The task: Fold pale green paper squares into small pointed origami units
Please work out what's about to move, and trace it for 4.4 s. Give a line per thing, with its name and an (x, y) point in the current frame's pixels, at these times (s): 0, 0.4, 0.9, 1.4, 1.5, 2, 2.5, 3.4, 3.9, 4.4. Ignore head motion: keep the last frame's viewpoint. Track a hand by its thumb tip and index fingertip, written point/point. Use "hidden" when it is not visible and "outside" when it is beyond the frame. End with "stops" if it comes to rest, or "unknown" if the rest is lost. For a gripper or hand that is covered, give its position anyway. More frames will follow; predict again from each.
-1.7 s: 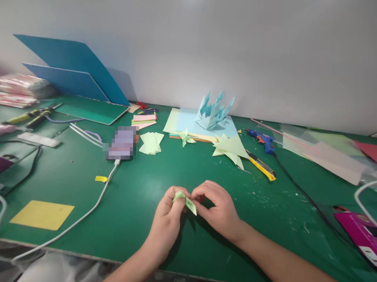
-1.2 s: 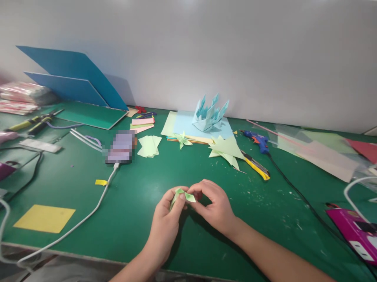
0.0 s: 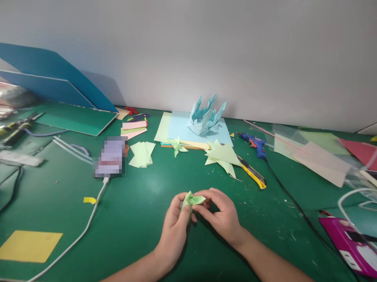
pale green folded origami piece: (192, 200) (202, 192) (195, 189) (191, 186) (190, 186) (183, 184) (186, 187) (190, 188) (188, 189) (187, 186)
left hand: (192, 201)/(192, 200) (207, 188)/(201, 190) (200, 190)/(203, 194) (198, 185)/(199, 194) (196, 185)/(197, 194) (191, 182)/(190, 192) (192, 183)/(192, 193) (195, 188)/(197, 186) (193, 180)/(197, 192) (193, 178)/(188, 185)
right hand: (194, 203)/(195, 197) (208, 190)/(205, 190) (201, 188)/(200, 192) (196, 183)/(199, 190) (194, 183)/(196, 190) (191, 182)/(186, 186) (194, 187)/(191, 190) (196, 187)/(194, 188) (195, 189)/(192, 190) (196, 185)/(191, 183)

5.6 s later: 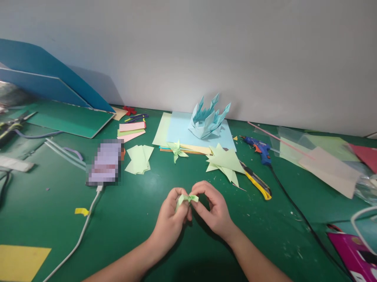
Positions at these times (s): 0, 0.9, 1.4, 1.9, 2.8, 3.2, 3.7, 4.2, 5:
left hand: (190, 196)/(186, 200) (188, 197)/(185, 201) (190, 197)/(187, 203) (190, 192)/(184, 198) (188, 203)/(183, 201) (185, 202)/(182, 202) (194, 200)/(189, 199) (192, 192)/(185, 197) (196, 194)/(187, 200)
right hand: (193, 198)/(192, 202) (192, 198)/(193, 204) (190, 199)/(193, 203) (189, 199)/(188, 201) (191, 200)/(187, 202) (189, 203)/(187, 202) (193, 200)/(198, 202) (191, 194)/(194, 197) (191, 191)/(191, 188)

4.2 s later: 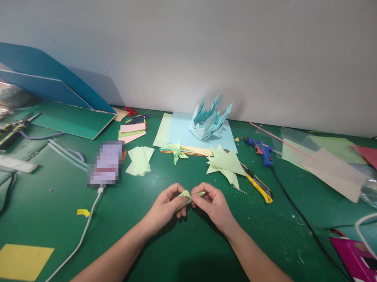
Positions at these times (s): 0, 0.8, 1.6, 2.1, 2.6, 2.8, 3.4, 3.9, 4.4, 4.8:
pale green folded origami piece: (189, 195) (187, 195) (185, 195) (188, 196) (184, 201) (184, 201) (184, 203) (185, 201) (186, 201) (190, 199)
left hand: (191, 195)/(185, 200) (195, 197)/(187, 202) (194, 197)/(188, 199) (190, 191)/(187, 200) (195, 200)/(185, 199) (194, 197)/(186, 202) (196, 201)/(186, 200) (194, 201)/(186, 197) (191, 204)/(186, 192) (195, 201)/(184, 191)
right hand: (191, 196)/(194, 200) (191, 194)/(191, 190) (192, 199)/(190, 191) (193, 198)/(192, 197) (191, 201)/(192, 195) (191, 201)/(193, 193) (191, 201)/(193, 188) (192, 200)/(195, 187) (193, 204)/(196, 190) (195, 197)/(207, 191)

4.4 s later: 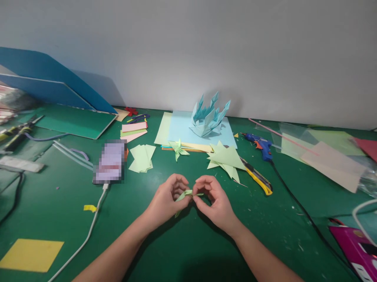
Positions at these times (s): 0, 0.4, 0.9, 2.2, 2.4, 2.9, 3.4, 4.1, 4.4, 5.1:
pale green folded origami piece: (187, 194) (191, 192) (190, 190) (189, 188) (189, 189) (189, 189) (184, 187) (188, 186) (193, 188) (190, 191)
left hand: (193, 197)/(187, 186) (196, 193)/(185, 185) (197, 192)/(184, 183) (194, 189)/(181, 181) (195, 190)/(182, 182) (194, 190)/(184, 182) (191, 186)/(178, 180) (191, 186)/(178, 183) (196, 191)/(188, 189) (193, 185)/(186, 193)
right hand: (195, 196)/(197, 183) (197, 190)/(207, 184) (197, 190)/(205, 183) (194, 188)/(198, 186) (194, 189)/(201, 186) (194, 189)/(204, 188) (189, 194)/(197, 192) (189, 194)/(196, 191) (196, 187)/(199, 173) (194, 189)/(191, 188)

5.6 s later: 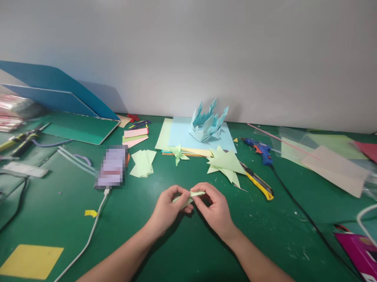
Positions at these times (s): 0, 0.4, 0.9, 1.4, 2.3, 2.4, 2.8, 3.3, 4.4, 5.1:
pale green folded origami piece: (191, 196) (191, 196) (192, 196) (194, 196) (190, 193) (190, 192) (188, 193) (189, 193) (184, 192) (183, 190)
left hand: (194, 191)/(189, 198) (195, 192)/(190, 198) (196, 192)/(190, 199) (197, 196)/(193, 200) (191, 187)/(187, 195) (191, 188)/(187, 194) (192, 193)/(191, 190) (192, 194)/(192, 193) (191, 193)/(188, 189) (189, 190)/(187, 187)

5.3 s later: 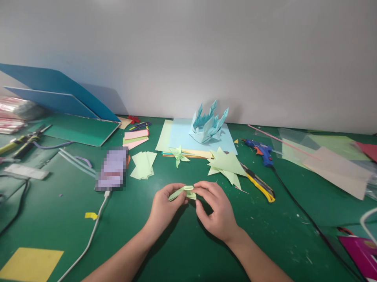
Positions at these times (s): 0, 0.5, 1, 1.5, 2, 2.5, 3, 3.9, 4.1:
right hand: (200, 200)/(190, 192) (198, 202)/(186, 195) (198, 200)/(188, 194) (206, 195)/(195, 196) (195, 196)/(190, 192) stops

